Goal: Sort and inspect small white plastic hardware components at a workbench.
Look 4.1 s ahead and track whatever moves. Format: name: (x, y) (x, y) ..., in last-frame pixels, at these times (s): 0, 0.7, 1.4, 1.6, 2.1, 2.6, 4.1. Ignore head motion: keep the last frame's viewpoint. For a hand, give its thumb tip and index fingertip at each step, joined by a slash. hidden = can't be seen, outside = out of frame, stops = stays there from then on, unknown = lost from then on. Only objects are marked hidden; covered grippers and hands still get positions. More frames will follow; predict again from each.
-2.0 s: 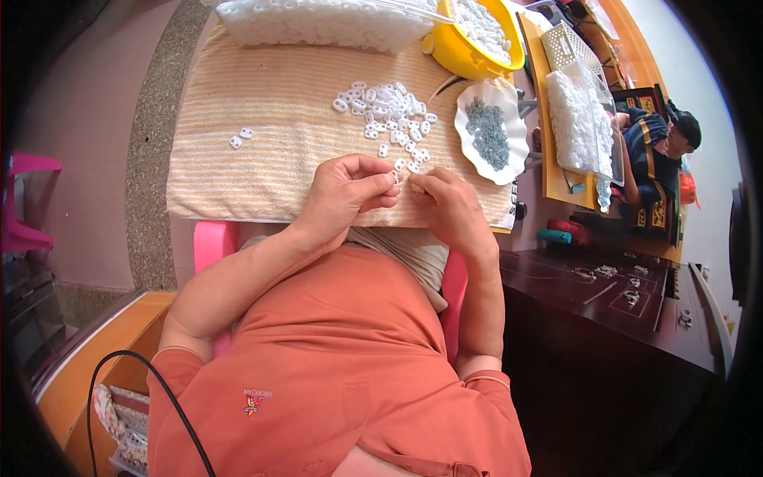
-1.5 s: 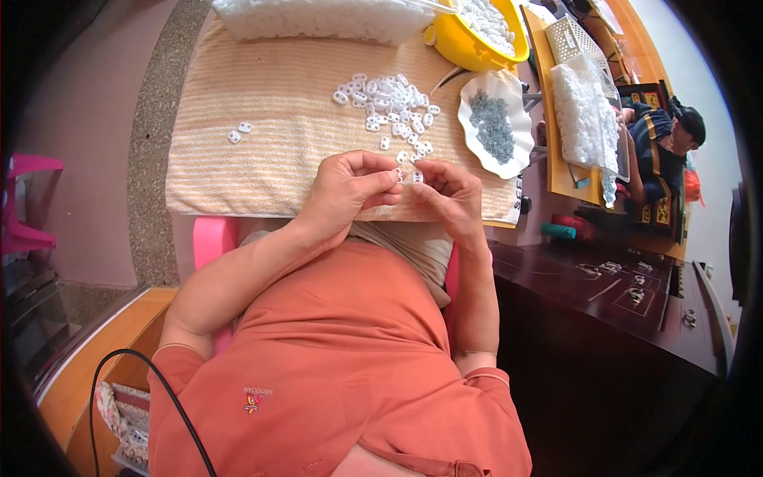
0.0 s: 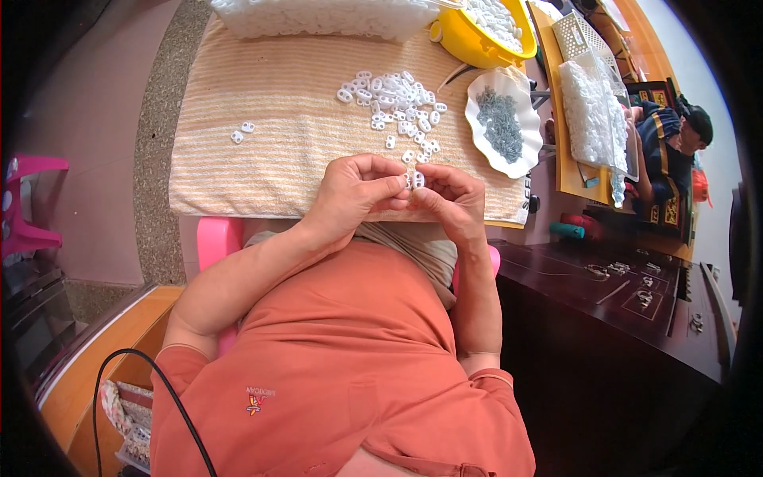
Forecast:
white oval two-hole plastic housing: (418, 180) (416, 183) (420, 186) (424, 191) (423, 197) (422, 207) (532, 33)
left hand: (401, 179)/(402, 174) (404, 183)/(406, 177) (408, 184)/(410, 180) (411, 188)/(414, 184) (413, 194)/(406, 193) (413, 206)/(405, 203) (411, 184)/(411, 190)
right hand: (417, 192)/(417, 168) (417, 195)/(415, 170) (421, 198)/(419, 174) (423, 202)/(421, 176) (424, 210)/(425, 182) (419, 225)/(422, 194) (529, 37)/(536, 31)

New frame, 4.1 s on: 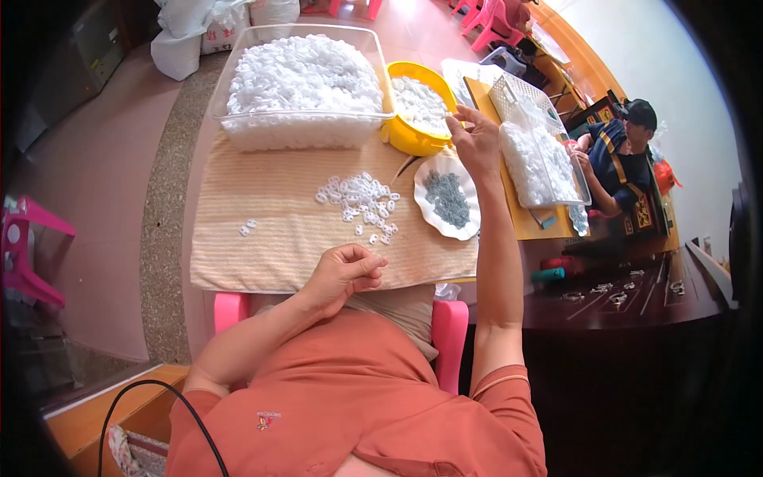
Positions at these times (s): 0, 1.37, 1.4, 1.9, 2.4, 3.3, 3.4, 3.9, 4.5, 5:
left hand: (374, 257)/(375, 262) (376, 256)/(374, 260) (376, 256)/(374, 260) (377, 255)/(375, 260) (376, 257)/(374, 261) (371, 251)/(368, 256) (370, 248)/(367, 251) (364, 245)/(364, 249) (361, 241)/(359, 245) (368, 248)/(367, 249)
right hand: (447, 119)/(453, 111) (388, 252)/(391, 246) (388, 252)/(391, 246) (385, 255)/(386, 248) (384, 257)/(384, 252) (385, 257)/(383, 253) (390, 253)/(388, 249) (406, 236)/(407, 226) (395, 230)/(394, 225) (387, 252)/(384, 245)

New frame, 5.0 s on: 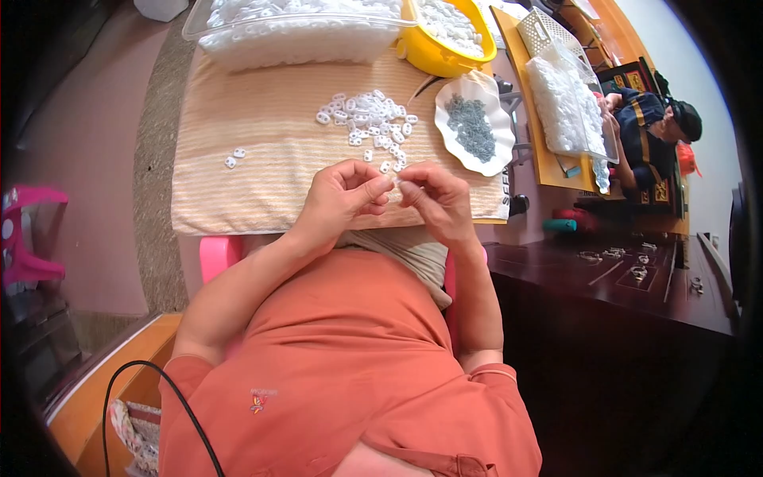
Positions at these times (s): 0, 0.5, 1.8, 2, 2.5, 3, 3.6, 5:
left hand: (383, 180)/(381, 181) (388, 196)/(389, 187) (384, 190)/(387, 179) unknown
right hand: (405, 186)/(401, 178) (401, 201)/(393, 185) (430, 171)/(427, 161) (426, 174)/(423, 168) (430, 181)/(422, 173) (398, 187)/(394, 180) (399, 191)/(393, 185) (398, 194)/(393, 189)

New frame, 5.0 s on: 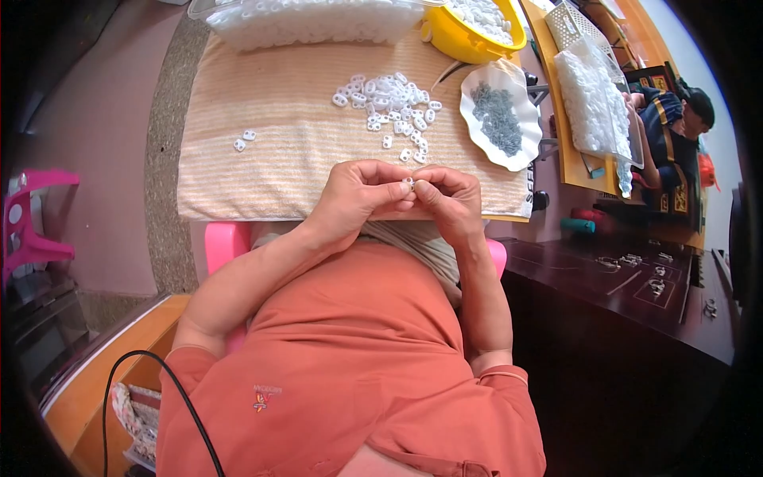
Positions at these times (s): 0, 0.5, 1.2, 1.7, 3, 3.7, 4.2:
small white plastic insert: (408, 182) (408, 182) (383, 147) (372, 138) (374, 139) (382, 146) (384, 147)
left hand: (406, 185)/(409, 177) (402, 183)/(407, 175) (377, 150)/(382, 143) (368, 138)/(372, 132) (368, 140)/(372, 134) (378, 149)/(380, 142) (378, 150)/(380, 143)
right hand: (419, 184)/(414, 179) (420, 184)/(416, 178) (416, 154)/(415, 142) (411, 138)/(409, 127) (421, 151)/(421, 136) (440, 126)/(439, 121) (434, 122)/(431, 111)

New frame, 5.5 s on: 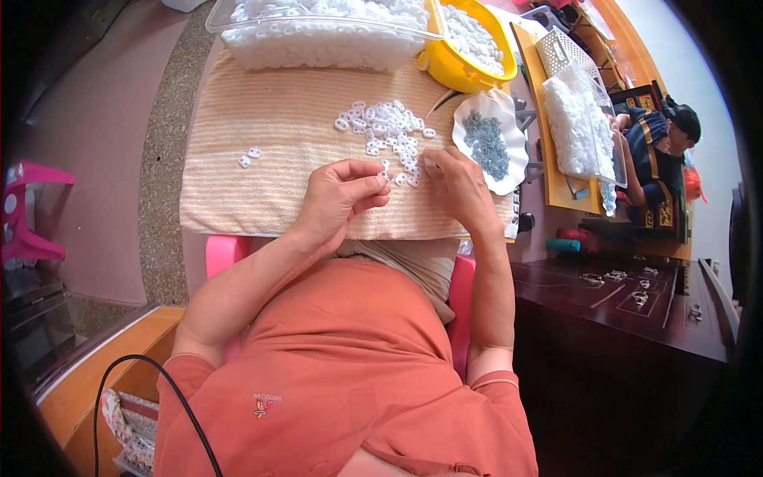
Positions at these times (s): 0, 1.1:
right hand: (435, 169)/(430, 155) (421, 190)/(418, 171)

